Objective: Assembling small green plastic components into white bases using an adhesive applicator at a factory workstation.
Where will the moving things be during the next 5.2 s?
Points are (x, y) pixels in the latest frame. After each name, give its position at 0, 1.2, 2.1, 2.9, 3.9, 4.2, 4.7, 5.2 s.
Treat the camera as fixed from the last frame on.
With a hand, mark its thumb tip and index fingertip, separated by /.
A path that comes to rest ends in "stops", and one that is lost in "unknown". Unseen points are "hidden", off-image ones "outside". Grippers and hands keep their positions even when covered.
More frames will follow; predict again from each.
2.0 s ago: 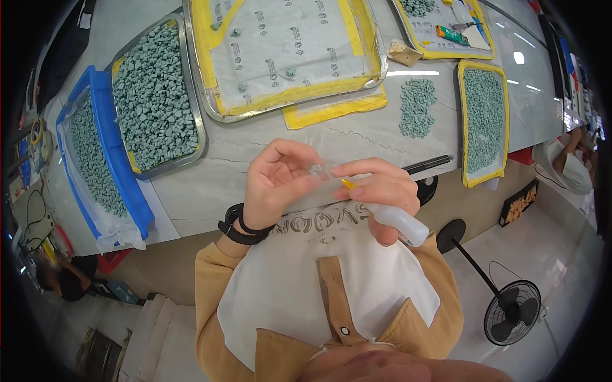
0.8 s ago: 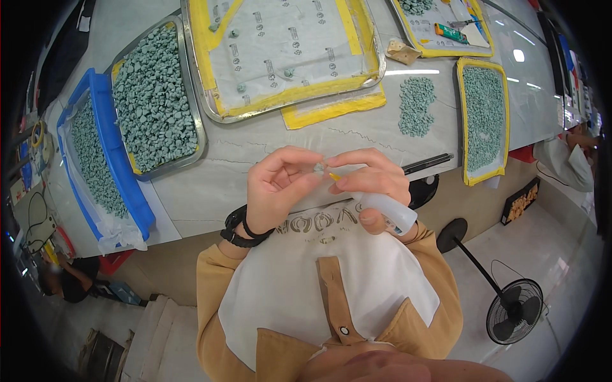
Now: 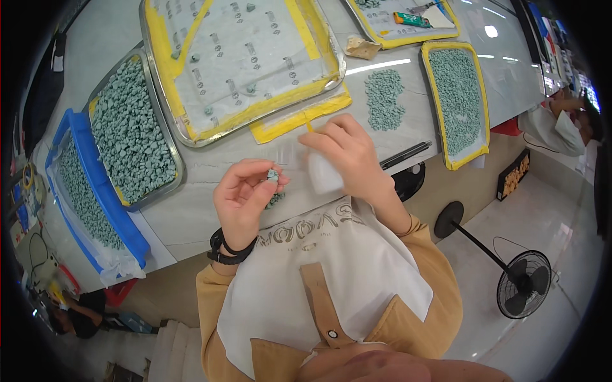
white glue bottle with yellow nozzle: (322, 169) (306, 154) stops
small green plastic piece: (273, 176) (312, 187) hidden (304, 184) (304, 179) (303, 179) (300, 180) (272, 138)
left hand: (273, 187)/(272, 166) (306, 199)/(315, 173) (299, 193)/(311, 177) (296, 194)/(303, 170) (293, 191)/(301, 173) (295, 191)/(305, 179) (291, 189)/(298, 170) (252, 134)/(257, 112)
right hand: (322, 165)/(311, 147) (319, 173)/(319, 166) (321, 184)/(309, 175) (313, 183)/(313, 178) (316, 184)/(312, 179) (317, 187)/(320, 183) (314, 186)/(318, 182) (322, 157)/(327, 126)

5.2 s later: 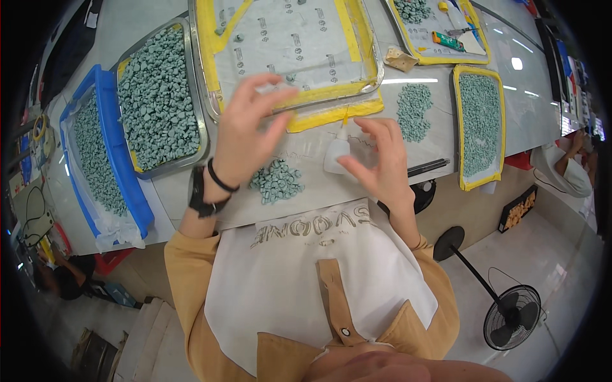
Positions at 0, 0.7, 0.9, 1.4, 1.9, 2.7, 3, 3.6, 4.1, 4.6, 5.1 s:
white glue bottle with yellow nozzle: (338, 154) (397, 208) (392, 210) (390, 210) (361, 209) (348, 196) (352, 199) (358, 195) (388, 197) stops
small green plastic piece: (304, 128) (278, 71) stops
left hand: (284, 121)/(293, 100) (304, 177)/(316, 163) (311, 168)/(319, 152) (306, 164)/(322, 154) (306, 153)/(322, 152) (313, 160)/(320, 138) (313, 168)/(326, 144) (311, 164)/(318, 149) stops
right hand: (347, 155)/(358, 125) (361, 219)/(376, 176) (368, 233)/(360, 177) (372, 235)/(347, 183) (330, 206)/(332, 174) (326, 172)/(328, 162) (329, 174)/(333, 161) (331, 183)/(337, 163) (381, 210)/(346, 177) (371, 207)/(345, 177) (368, 202)/(346, 177)

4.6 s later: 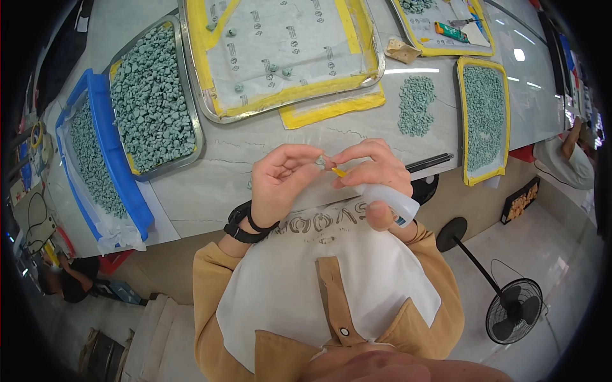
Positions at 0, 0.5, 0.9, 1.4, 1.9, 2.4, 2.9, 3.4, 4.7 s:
white glue bottle with yellow nozzle: (388, 200) (387, 200) (348, 154) (332, 150) (332, 150) (332, 150) (332, 150) (332, 150) (334, 156)
small green plastic piece: (320, 161) (319, 160) (298, 159) (316, 164) (319, 165) (323, 167) (326, 168) (319, 166) hidden
left hand: (310, 169)/(318, 152) (308, 166)/(317, 150) (292, 161)/(295, 148) (308, 168)/(312, 143) (329, 197)/(338, 178) (330, 202)/(338, 188) (314, 178)/(320, 158) (313, 175)/(319, 157) (294, 174)/(298, 155)
right hand: (372, 210)/(345, 177) (369, 205)/(346, 177) (350, 146)/(338, 128) (443, 100)/(443, 94) (348, 177)/(348, 170) (337, 181)/(341, 176) (338, 174)/(340, 171) (331, 168)/(337, 161) (340, 172)/(330, 136)

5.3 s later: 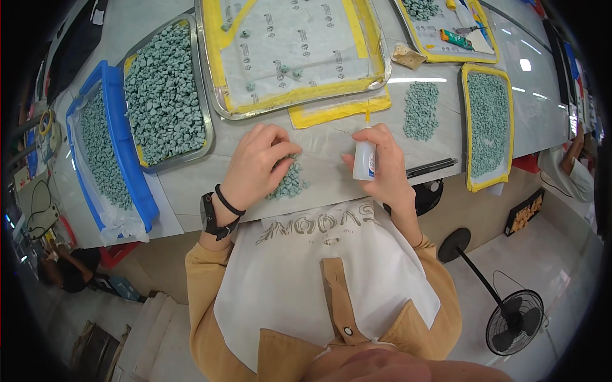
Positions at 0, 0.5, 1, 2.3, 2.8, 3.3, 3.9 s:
white glue bottle with yellow nozzle: (364, 159) (374, 162) (368, 159) (370, 160) (374, 162) (375, 170) (385, 187)
small green plastic piece: hidden (275, 164) (295, 135) (272, 49) stops
left hand: (285, 162)/(294, 151) (256, 169)/(274, 160) (295, 146)/(294, 131) (299, 163)/(307, 155) (292, 160)/(297, 145) (310, 175)/(310, 172) (299, 151)/(305, 132)
right hand: (347, 158)/(357, 136) (352, 155)/(368, 137) (349, 154)/(361, 135) (352, 153)/(364, 137) (355, 150)/(366, 138) (354, 162)/(367, 147) (365, 220)/(350, 158)

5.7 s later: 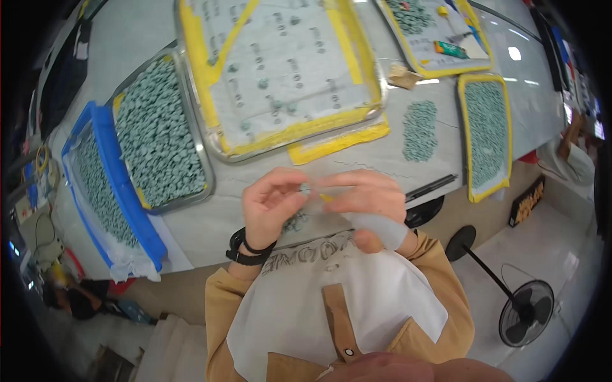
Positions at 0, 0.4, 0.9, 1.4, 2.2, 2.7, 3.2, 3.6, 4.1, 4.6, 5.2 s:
white glue bottle with yellow nozzle: (377, 227) (343, 180) (343, 180) (343, 180) (343, 180) (343, 180) (343, 180) (343, 180) (343, 180) (379, 233) (393, 241)
small green plastic piece: (305, 189) (276, 179) (298, 188) (325, 198) (327, 199) (326, 195) (328, 195) (286, 147) (231, 87) stops
small green plastic piece: hidden hidden hidden hidden hidden hidden hidden hidden hidden (310, 195) (327, 199)
left hand: (298, 197)/(301, 178) (280, 189)/(281, 168) (297, 196)/(301, 175) (316, 208)/(315, 192) (314, 208)/(319, 201) (312, 204)/(318, 197) (315, 205)/(322, 196) (318, 196)/(326, 186) (288, 193)/(289, 169) (305, 202)/(310, 184) (314, 207)/(320, 186)
right hand: (362, 237)/(341, 199) (417, 151)/(416, 139) (434, 129)/(437, 126) (334, 199)/(337, 195) (331, 207)/(334, 201) (336, 201)/(335, 197) (341, 202)/(338, 198) (336, 193)/(336, 191) (352, 203)/(357, 150) (343, 238)/(351, 200) (380, 251)/(353, 216)

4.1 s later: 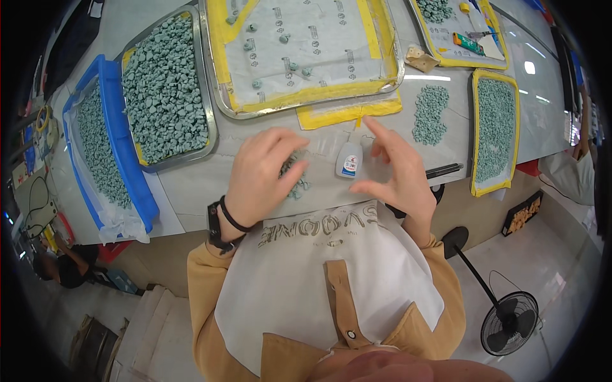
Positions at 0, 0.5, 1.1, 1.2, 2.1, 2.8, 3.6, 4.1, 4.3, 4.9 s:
white glue bottle with yellow nozzle: (350, 159) (387, 205) (404, 212) (405, 212) (403, 211) (340, 154) stops
small green plastic piece: hidden (317, 159) (335, 165) (336, 168) (331, 164) (316, 167) (323, 175) (325, 180) (328, 180) hidden
left hand: (294, 156)/(298, 130) (311, 165)/(319, 147) (320, 172)/(329, 151) (320, 174)/(331, 156) (316, 170)/(325, 152) (307, 174)/(311, 157) (314, 182)/(322, 165) (318, 186)/(329, 170) (318, 184)/(331, 169) (333, 187)/(344, 169)
right hand: (359, 175)/(371, 120) (346, 208)/(360, 168) (389, 221)/(362, 183) (388, 217)/(362, 183) (378, 215)/(358, 178) (455, 137)/(458, 130) (449, 133)/(452, 130) (461, 135)/(465, 128) (454, 125)/(458, 120) (354, 193)/(347, 186)

